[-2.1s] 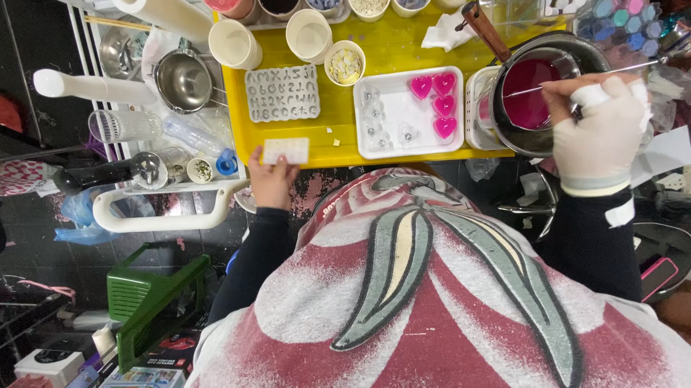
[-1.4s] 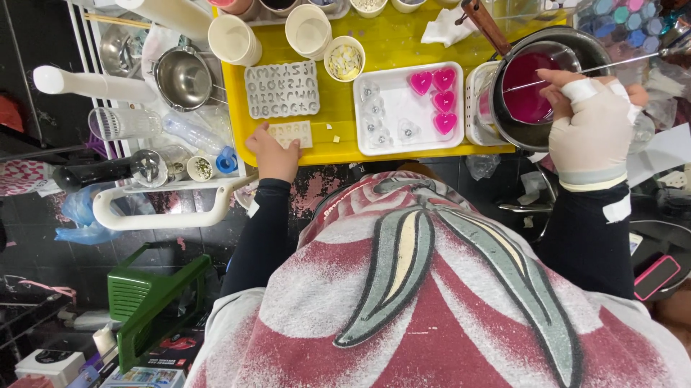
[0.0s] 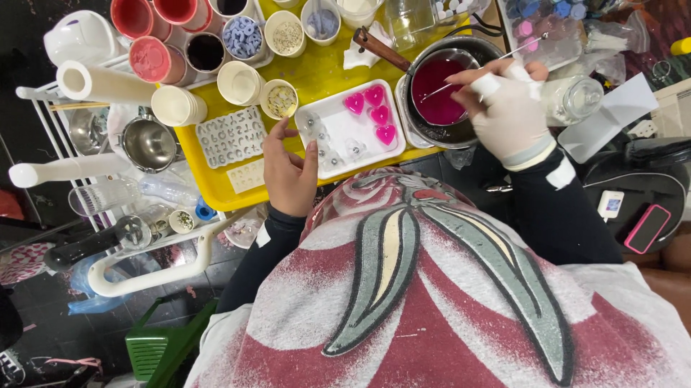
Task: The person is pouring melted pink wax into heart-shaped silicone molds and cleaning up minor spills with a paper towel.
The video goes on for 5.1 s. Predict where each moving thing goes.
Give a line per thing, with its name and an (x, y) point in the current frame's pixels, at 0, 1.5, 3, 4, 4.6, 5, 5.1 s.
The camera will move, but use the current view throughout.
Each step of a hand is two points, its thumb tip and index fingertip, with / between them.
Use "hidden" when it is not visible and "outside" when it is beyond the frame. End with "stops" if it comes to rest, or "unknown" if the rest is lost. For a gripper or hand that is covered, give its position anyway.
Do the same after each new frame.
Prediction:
long metal stirring spoon: (483, 68) (460, 71) (468, 100) (463, 120) (457, 115) (459, 109) (460, 109)
clear heart-shaped mold: (355, 149) (355, 149) (355, 149) (355, 149) (339, 143) (334, 141) (333, 142)
left hand: (314, 146)/(285, 118) (322, 111)/(306, 86) (362, 68)/(368, 58) (365, 71)/(372, 34) (323, 164)/(335, 144) (338, 156)/(337, 132) (340, 155)/(337, 130)
right hand: (459, 90)/(456, 77) (521, 65)/(527, 62) (466, 113)/(472, 116) (461, 120)/(467, 127) (462, 117)/(466, 130) (474, 112)/(476, 122) (475, 112)/(477, 122)

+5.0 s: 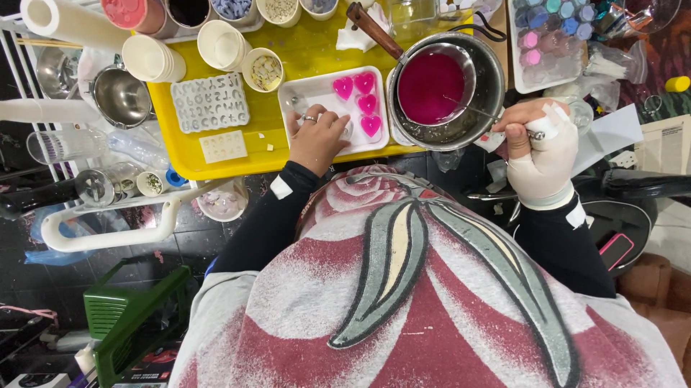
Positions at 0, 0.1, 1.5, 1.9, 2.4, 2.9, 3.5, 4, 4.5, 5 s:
long metal stirring spoon: (486, 115) (486, 116) (491, 106) (502, 101) (506, 92) (511, 93) (493, 78) (524, 86) (520, 93) (503, 83)
small steel saucepan with wooden handle: (435, 84) (435, 84) (423, 83) (417, 85) (429, 70) (434, 56) (417, 16) (456, 30) (459, 44) (418, 6)
left hand: (344, 145)/(348, 120) (346, 145)/(348, 118) (364, 81)/(352, 69) (354, 79)/(352, 65) (370, 55)/(362, 44) (373, 28)/(368, 17) outside (390, 17)/(381, 9) (402, 30)/(396, 20) outside
right hand: (504, 120)/(501, 131) (504, 121)/(502, 131) (507, 121)/(501, 123) (529, 128)/(518, 127) (543, 122)/(525, 118) (547, 124)/(531, 121) (521, 114)/(505, 113) (555, 129)/(535, 126) (556, 127)/(536, 124) (535, 117)/(520, 115)

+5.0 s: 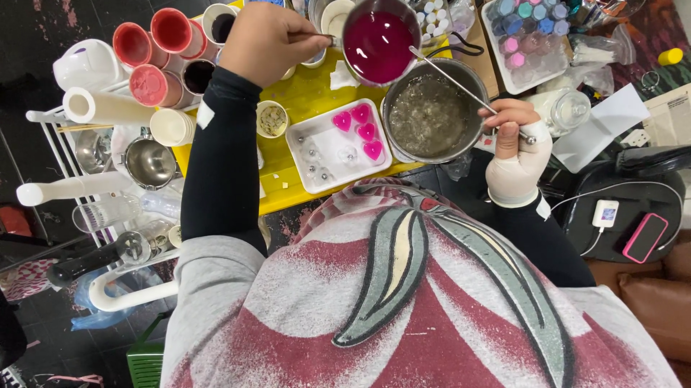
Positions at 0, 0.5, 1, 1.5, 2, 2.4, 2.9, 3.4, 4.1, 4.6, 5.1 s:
long metal stirring spoon: (472, 95) (475, 96) (474, 102) (477, 101) (470, 99) (414, 111) (370, 149) (360, 159) (343, 161) stops
small steel saucepan with wooden handle: (381, 41) (411, 67) (406, 81) (407, 85) (384, 72) (335, 68) (318, 120) (306, 127) stops
left hand: (324, 40)/(316, 35) (351, 71)/(343, 65) (351, 83)/(337, 79) (352, 89)/(340, 88) (331, 86)/(317, 92) (287, 102)/(282, 108) (282, 156)/(279, 155) (279, 165)/(278, 163) stops
right hand: (506, 123)/(495, 122) (512, 128)/(499, 124) (508, 130)/(495, 130) (511, 128)/(498, 127) (506, 128)/(494, 124) (452, 142)/(442, 138) (396, 174)/(389, 170) (382, 180)/(375, 177) (364, 188)/(356, 178) stops

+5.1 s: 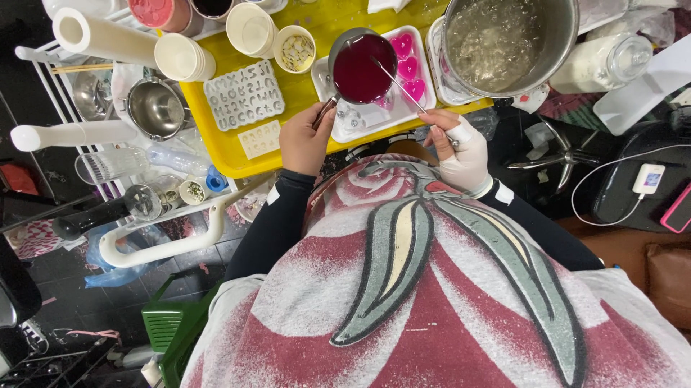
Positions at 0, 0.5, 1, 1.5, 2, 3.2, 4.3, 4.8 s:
long metal stirring spoon: (413, 101) (413, 102) (412, 100) (414, 102) (415, 102) (432, 105) (644, 75) (606, 65)
small steel saucepan with wooden handle: (363, 66) (363, 65) (365, 68) (368, 68) (369, 69) (370, 67) (569, 25) (517, 24)
left hand: (334, 111)/(328, 109) (334, 109)/(328, 103) (335, 112)/(330, 108) (336, 112)/(330, 105) (336, 113)/(331, 107) (334, 110)/(329, 108) (449, 55)/(427, 70) (418, 31)/(390, 37)
right hand: (433, 130)/(425, 116) (432, 130)/(424, 119) (434, 129)/(424, 117) (432, 131)/(424, 119) (435, 130)/(425, 119) (464, 140)/(450, 130) outside/(687, 113) (688, 101)/(646, 93)

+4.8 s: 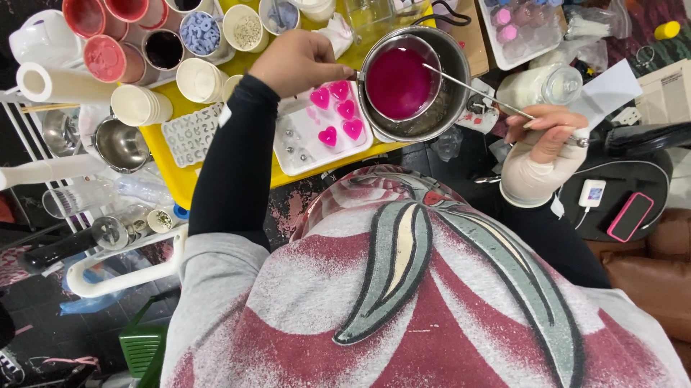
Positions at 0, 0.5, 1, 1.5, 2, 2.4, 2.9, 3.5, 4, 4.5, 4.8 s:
long metal stirring spoon: (504, 103) (490, 105) (445, 143) (372, 164) (366, 163) (362, 163) (363, 163) (367, 160) (361, 159) (369, 159) (357, 160)
clear heart-shaped mold: (327, 136) (327, 136) (327, 136) (327, 136) (327, 136) (340, 130) (338, 129) (336, 131) stops
left hand: (348, 73)/(326, 78) (359, 56)/(340, 60) (356, 34)/(338, 17) (315, 132)/(306, 111) (347, 150)/(335, 120) (346, 149)/(338, 123) (345, 146)/(336, 123) (347, 147)/(338, 125) (346, 145)/(335, 125) stops
right hand: (567, 135)/(539, 127) (552, 131)/(528, 122) (510, 164)/(491, 152) (376, 182)/(378, 173) (369, 185)/(368, 175) (361, 184)/(362, 175) (361, 186)/(363, 176) (368, 185)/(372, 173) (359, 183)/(362, 173) (374, 182)/(376, 171) (359, 186)/(358, 174)

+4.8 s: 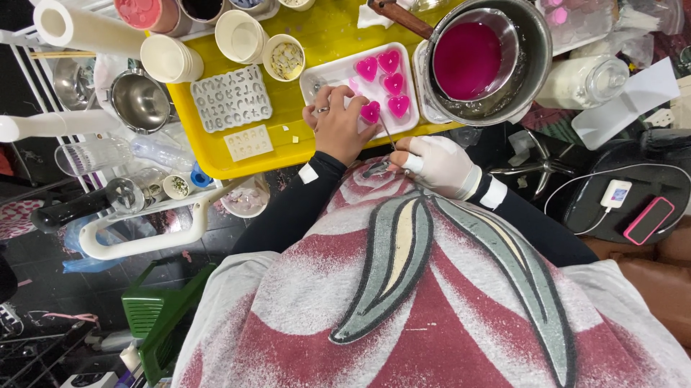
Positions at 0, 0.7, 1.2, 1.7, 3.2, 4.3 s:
long metal stirring spoon: (393, 145) (394, 142) (416, 145) (548, 112) (562, 112) (544, 98)
left hand: (374, 128)/(364, 102) (375, 129)/(365, 104) (376, 130)/(363, 103) (374, 127)/(363, 105) (371, 122)/(360, 98) (362, 122)/(348, 99)
right hand: (392, 173)/(393, 160) (392, 176)/(392, 162) (414, 186)/(422, 169) (570, 183)/(560, 157) (616, 165)/(595, 141) (593, 132)/(575, 119)

